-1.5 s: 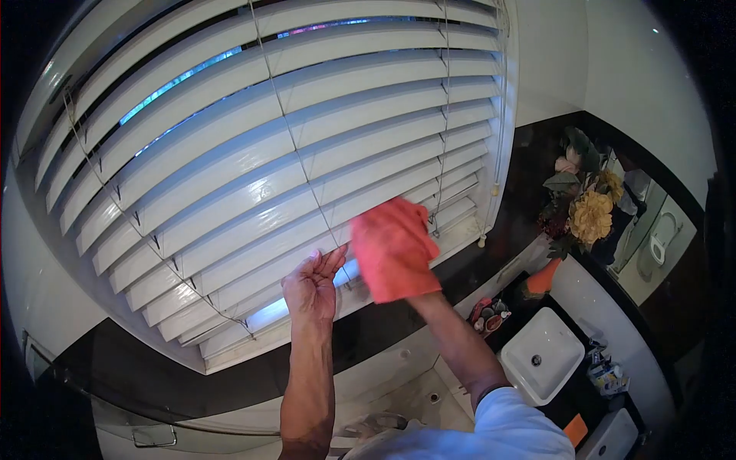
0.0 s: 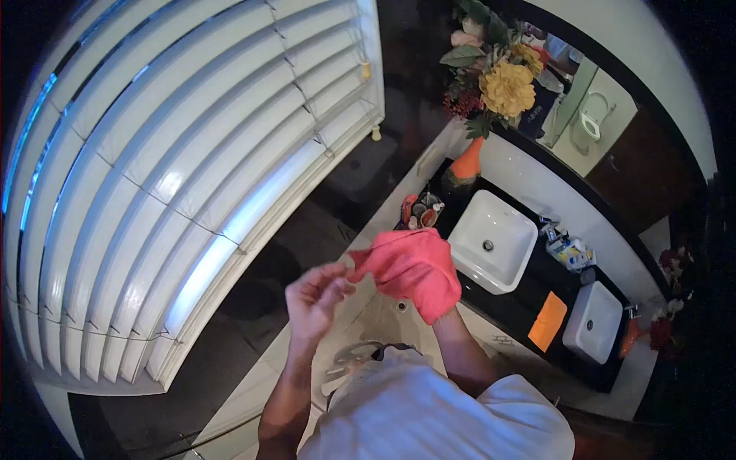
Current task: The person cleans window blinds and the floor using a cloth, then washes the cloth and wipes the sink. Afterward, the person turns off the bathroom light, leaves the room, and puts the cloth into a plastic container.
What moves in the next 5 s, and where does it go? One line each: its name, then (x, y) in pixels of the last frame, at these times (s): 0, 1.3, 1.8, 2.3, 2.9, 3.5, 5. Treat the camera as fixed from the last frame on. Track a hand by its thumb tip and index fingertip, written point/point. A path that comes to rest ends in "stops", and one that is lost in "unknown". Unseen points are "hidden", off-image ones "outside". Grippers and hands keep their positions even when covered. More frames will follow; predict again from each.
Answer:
coral-red cleaning cloth: (412, 267) (402, 104) (341, 96) (403, 132) (307, 335) (211, 398) (185, 343)
white slatted window blinds: (178, 184) (148, 125) (145, 118) (141, 191) (141, 191) (141, 191) (115, 185)
left hand: (340, 282)/(344, 268) (266, 122)/(271, 113) (258, 124)/(264, 117) (284, 169)/(297, 162) (312, 340)/(322, 327) (208, 388)/(212, 374) (154, 326)/(162, 327)
right hand: (402, 259)/(392, 249) (369, 117)/(366, 91) (313, 119)/(313, 112) (424, 114)/(417, 107) (280, 267)/(281, 292) (189, 276)/(186, 278) (182, 257)/(177, 246)

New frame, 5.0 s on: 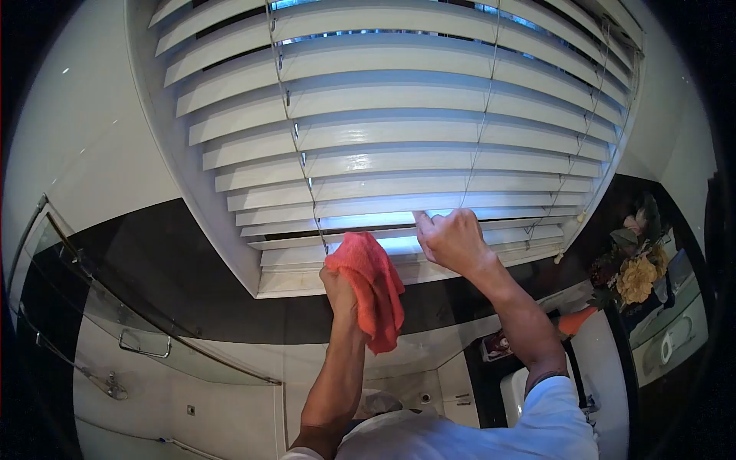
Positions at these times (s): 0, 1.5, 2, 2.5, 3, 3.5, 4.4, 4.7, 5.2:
coral-red cleaning cloth: (370, 285) (412, 254) (347, 308) (312, 254) (303, 282) (347, 344) (510, 255) (477, 242) (477, 239)
white slatted window blinds: (397, 132) (407, 132) (391, 133) (389, 125) (382, 128) (387, 140) (415, 143) (420, 139) (424, 130)
left hand: (355, 251)/(363, 258) (431, 265)/(424, 252) (353, 303)/(358, 288) (343, 261)/(327, 238) (293, 268)/(288, 258) (355, 360)/(362, 335) (389, 227)/(401, 226) stops
right hand: (426, 232)/(428, 221) (431, 230)/(419, 236) (422, 222)/(408, 222) (407, 213)/(389, 209) (407, 216)/(393, 209) (403, 321)/(372, 313) (499, 266)/(495, 259) (464, 256)/(464, 247) (463, 261)/(463, 252)

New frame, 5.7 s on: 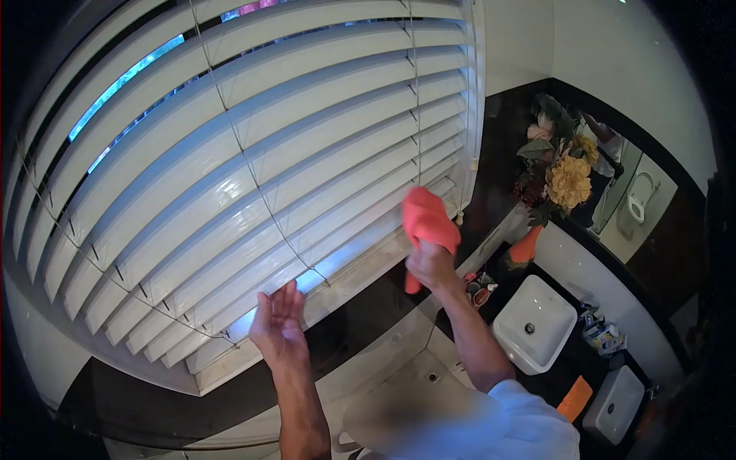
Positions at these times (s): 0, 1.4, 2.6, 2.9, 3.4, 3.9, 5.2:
coral-red cleaning cloth: (428, 225) (477, 197) (259, 347) (268, 354) (220, 376) (279, 331) (386, 260)
white slatted window blinds: (236, 178) (236, 178) (218, 210) (212, 207) (203, 215) (228, 200) (238, 184)
left hand: (258, 295)/(270, 285) (338, 236)/(346, 231) (207, 383)/(200, 368) (210, 392)/(201, 370) (205, 403)/(196, 388) (223, 368)/(207, 354) (227, 355)/(210, 345)
right hand: (416, 244)/(412, 233) (468, 204)/(466, 188) (234, 362)/(242, 350) (252, 380)/(255, 368) (225, 396)/(214, 388) (249, 353)/(268, 349) (356, 259)/(373, 261)

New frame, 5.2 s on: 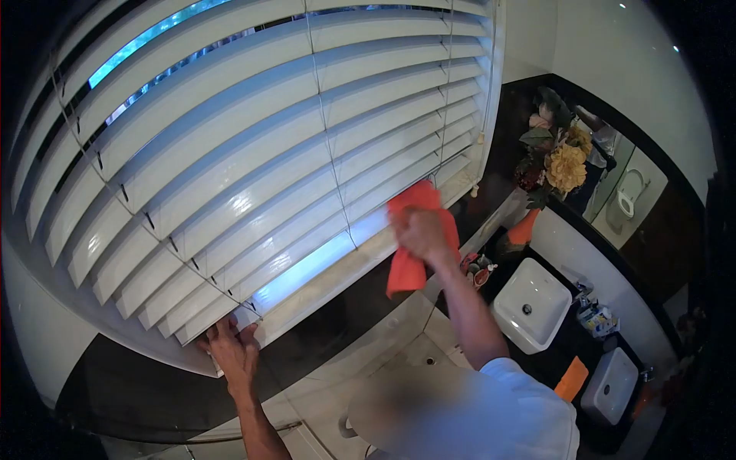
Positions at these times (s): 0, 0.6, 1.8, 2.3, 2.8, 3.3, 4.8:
coral-red cleaning cloth: (414, 224) (466, 183) (370, 341) (380, 376) (405, 385) (456, 280) (252, 300)
white slatted window blinds: (265, 149) (271, 157) (271, 172) (264, 199) (272, 161) (280, 153) (265, 169)
left hand: (249, 329)/(231, 319) (251, 330)/(231, 316) (239, 339)/(223, 340) (383, 378)/(382, 372) (329, 308)/(302, 274) (333, 303)/(309, 267) (335, 305)/(323, 288)
right hand: (386, 223)/(400, 227) (449, 176)/(452, 180) (390, 319)/(375, 311) (417, 356)/(409, 353) (452, 356)/(420, 348) (481, 272)/(466, 251) (290, 331)/(278, 297)

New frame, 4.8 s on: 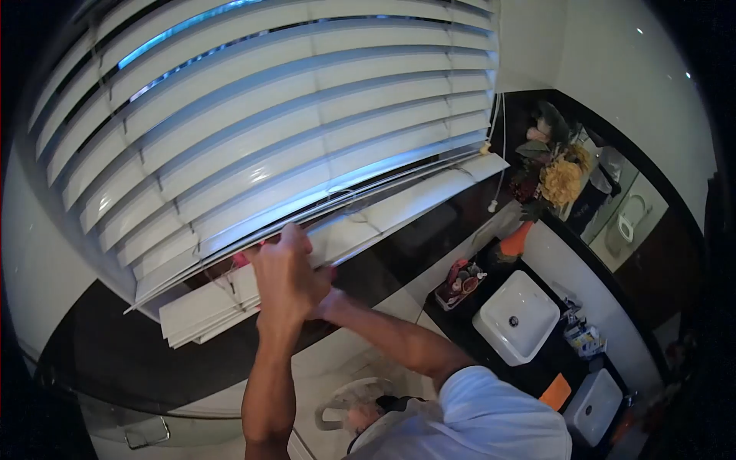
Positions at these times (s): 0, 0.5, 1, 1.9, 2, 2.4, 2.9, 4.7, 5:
coral-red cleaning cloth: (241, 260) (457, 194) (205, 278) (457, 266) (456, 276) (436, 220) (433, 236) hidden hidden
white slatted window blinds: (270, 144) (274, 147) (255, 145) (302, 145) (297, 144) (285, 133) (279, 107) stops
left hand: (315, 268)/(305, 248) (314, 264)/(300, 248) (316, 257)/(302, 231) (312, 267)/(300, 256) (311, 268)/(298, 254) (291, 281)/(285, 284) (277, 315)/(272, 321) unknown
right hand: (272, 294)/(266, 261) (425, 195)/(428, 181) (204, 334)/(199, 322) (472, 250)/(468, 251) (472, 256)/(467, 258) (432, 194)/(438, 200) (440, 207)/(440, 209) unknown

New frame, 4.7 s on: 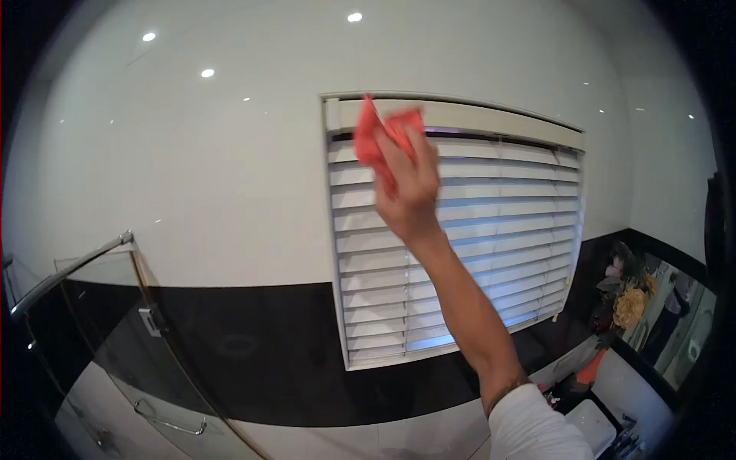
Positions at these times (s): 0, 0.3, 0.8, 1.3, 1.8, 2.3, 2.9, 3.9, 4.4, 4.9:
coral-red cleaning cloth: hidden hidden hidden (590, 210) (571, 360) hidden (567, 445) outside outside outside

